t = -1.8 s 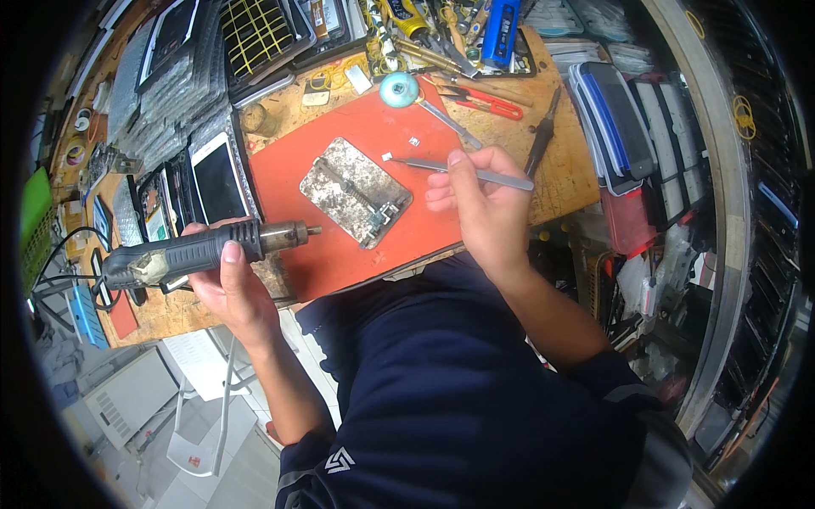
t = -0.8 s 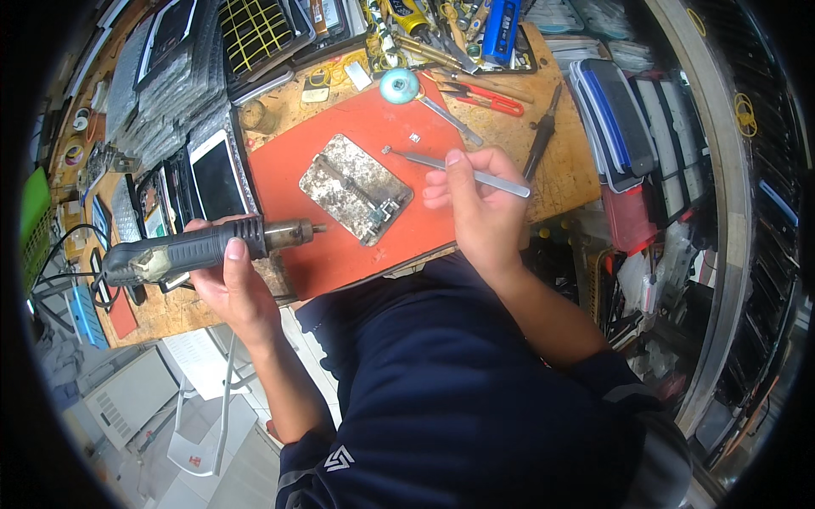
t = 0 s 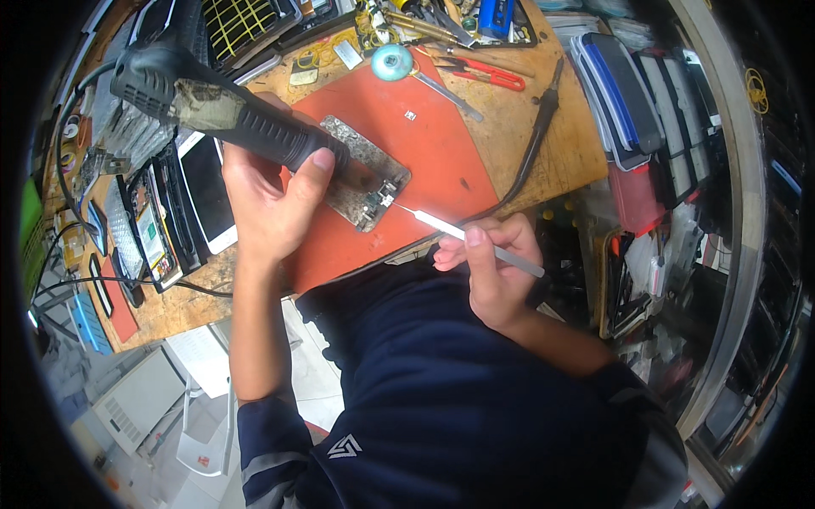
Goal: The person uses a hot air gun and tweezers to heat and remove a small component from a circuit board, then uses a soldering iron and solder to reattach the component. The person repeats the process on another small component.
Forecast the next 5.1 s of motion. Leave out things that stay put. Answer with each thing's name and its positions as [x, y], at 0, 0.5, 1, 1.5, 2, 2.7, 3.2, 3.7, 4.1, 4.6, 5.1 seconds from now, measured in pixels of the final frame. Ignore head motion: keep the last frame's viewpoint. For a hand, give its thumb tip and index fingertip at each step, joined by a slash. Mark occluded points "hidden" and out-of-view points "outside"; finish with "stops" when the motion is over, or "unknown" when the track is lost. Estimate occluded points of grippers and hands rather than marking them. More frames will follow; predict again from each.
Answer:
black hot air gun: [242, 121] [242, 126] [238, 134] [235, 135] [236, 136] [236, 139] stops
silver tweezers: [471, 238] [470, 233] [470, 232] [468, 232] [468, 233] [465, 247] [454, 250] stops
left hand: [327, 153]/[292, 116] [330, 158]/[289, 104] [325, 161]/[282, 106] [325, 162]/[282, 106] [325, 163]/[283, 107] [324, 167]/[282, 107] [327, 168]/[283, 108] [327, 167]/[282, 107] [329, 167]/[281, 106] [336, 170]/[295, 105] unknown
right hand: [471, 234]/[481, 236] [471, 225]/[480, 233] [471, 224]/[481, 229] [471, 227]/[480, 232] [471, 229]/[480, 233] [462, 246]/[468, 235] [448, 257]/[442, 242] [447, 255]/[440, 242] [443, 258]/[438, 244] stops

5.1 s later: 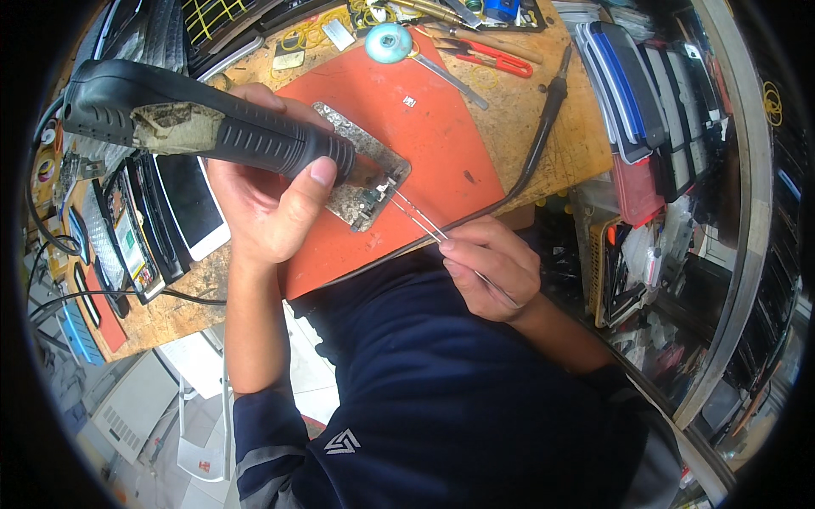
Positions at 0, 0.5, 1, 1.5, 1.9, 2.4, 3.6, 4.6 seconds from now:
black hot air gun: [221, 131] [218, 133] [215, 137] [121, 231] hidden hidden hidden hidden
silver tweezers: [456, 248] [455, 249] [455, 248] [453, 252] [482, 224] [478, 82] hidden [469, 80]
black-handled soldering iron: [555, 95] [555, 95] [555, 95] [555, 95] [555, 95] hidden [568, 139] [561, 126]
right hand: [443, 257]/[442, 244] [442, 258]/[439, 246] [445, 256]/[442, 244] [444, 247]/[440, 238] [471, 214]/[473, 199] [529, 122]/[503, 85] [558, 142]/[578, 109] [550, 152]/[566, 130]

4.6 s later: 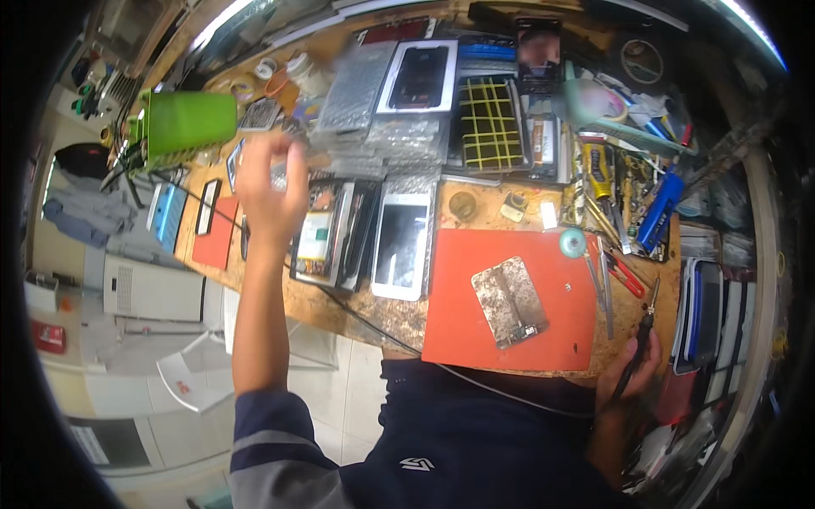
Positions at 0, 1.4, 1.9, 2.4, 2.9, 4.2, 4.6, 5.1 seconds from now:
black-handled soldering iron: [644, 330] [658, 360] [672, 358] [657, 343] [650, 326] [583, 340] [593, 359] [558, 381]
white solder wire spool: [266, 69] [266, 69] [266, 69] [257, 68] hidden [453, 386] [445, 365] [450, 364]
left hand: [292, 153]/[286, 148] [252, 41]/[246, 41] [245, 69]/[245, 71] [264, 63]/[250, 64] [240, 72]/[245, 69] [494, 383]/[504, 374] [479, 351]/[479, 349] [482, 349]/[484, 346]
right hand: [629, 344]/[647, 332] [653, 348]/[662, 334] [663, 348]/[674, 334] [642, 349]/[652, 337] [631, 335]/[643, 322] [539, 366]/[555, 377] [568, 402]/[594, 366] [549, 403]/[559, 384]

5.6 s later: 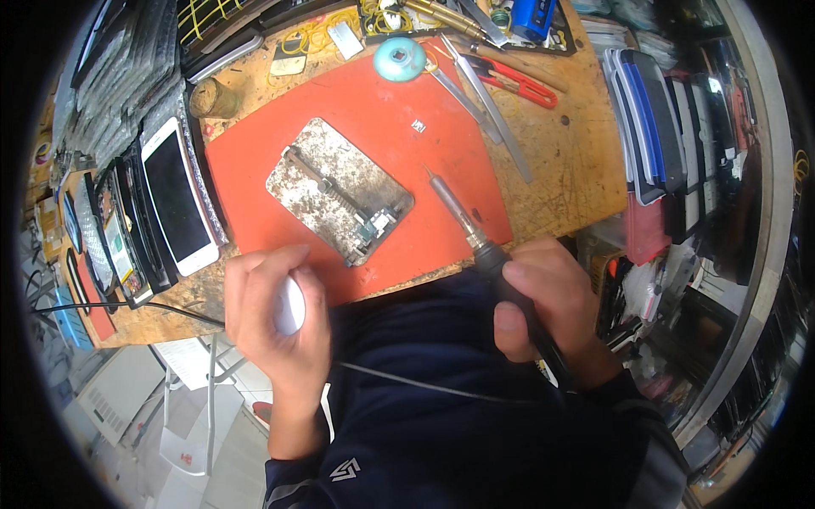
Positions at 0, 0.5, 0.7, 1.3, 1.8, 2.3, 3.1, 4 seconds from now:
black-handled soldering iron: [493, 262] [530, 192] [525, 192] [523, 194] [528, 202] [501, 266] [475, 263] [467, 260]
white solder wire spool: [288, 305] [334, 292] [347, 287] [270, 260] [293, 248] [298, 295] stops
left hand: [302, 265]/[299, 250] [362, 264]/[361, 242] [365, 269]/[375, 231] [295, 230]/[287, 204] [297, 218]/[299, 198] [340, 269]/[321, 261] [345, 272]/[324, 266] [347, 272]/[328, 265]
right hand: [492, 302]/[505, 264] [514, 237]/[542, 199] [509, 239]/[535, 199] [508, 237]/[535, 197] [514, 243]/[539, 205] [507, 312]/[494, 282] [502, 310]/[481, 277] [503, 305]/[473, 266]

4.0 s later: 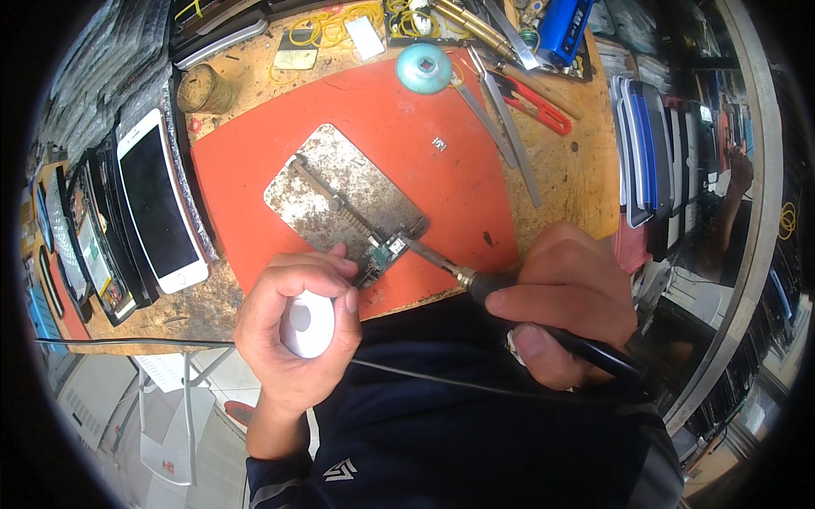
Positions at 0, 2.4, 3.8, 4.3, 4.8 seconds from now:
black-handled soldering iron: [488, 289] [484, 287] [475, 296] stops
right hand: [519, 330]/[497, 297] [510, 329]/[493, 300] [507, 333]/[483, 308] stops

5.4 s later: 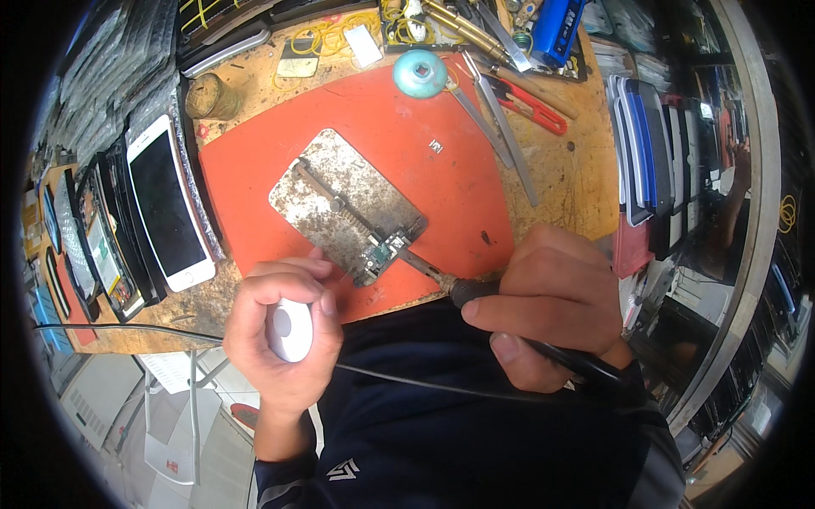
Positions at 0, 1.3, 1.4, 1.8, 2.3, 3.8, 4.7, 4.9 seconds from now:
tiny silver connector component: [396, 242] [396, 242] [396, 242] [389, 237] hidden [295, 275] stops
black-handled soldering iron: [469, 294] [551, 187] [549, 188] [545, 192] [503, 211] [357, 275] [394, 303] [394, 304]
white solder wire spool: [289, 330] hidden hidden [330, 270] [310, 298] [293, 371] [288, 358] [289, 358]
small green circuit board: [383, 253] [383, 253] [383, 253] [378, 249] [359, 262] [292, 287] stops
left hand: [327, 294]/[311, 293] [323, 184]/[294, 198] [315, 179]/[286, 200] [360, 257]/[336, 245] [338, 276]/[324, 265] [321, 340]/[316, 342] [298, 318]/[287, 320] unknown
right hand: [500, 330]/[470, 307] [546, 217]/[561, 186] [545, 219]/[559, 190] [539, 225]/[555, 195] [471, 251]/[479, 242] [364, 335]/[355, 340] [416, 322]/[406, 309] [415, 321]/[405, 308]

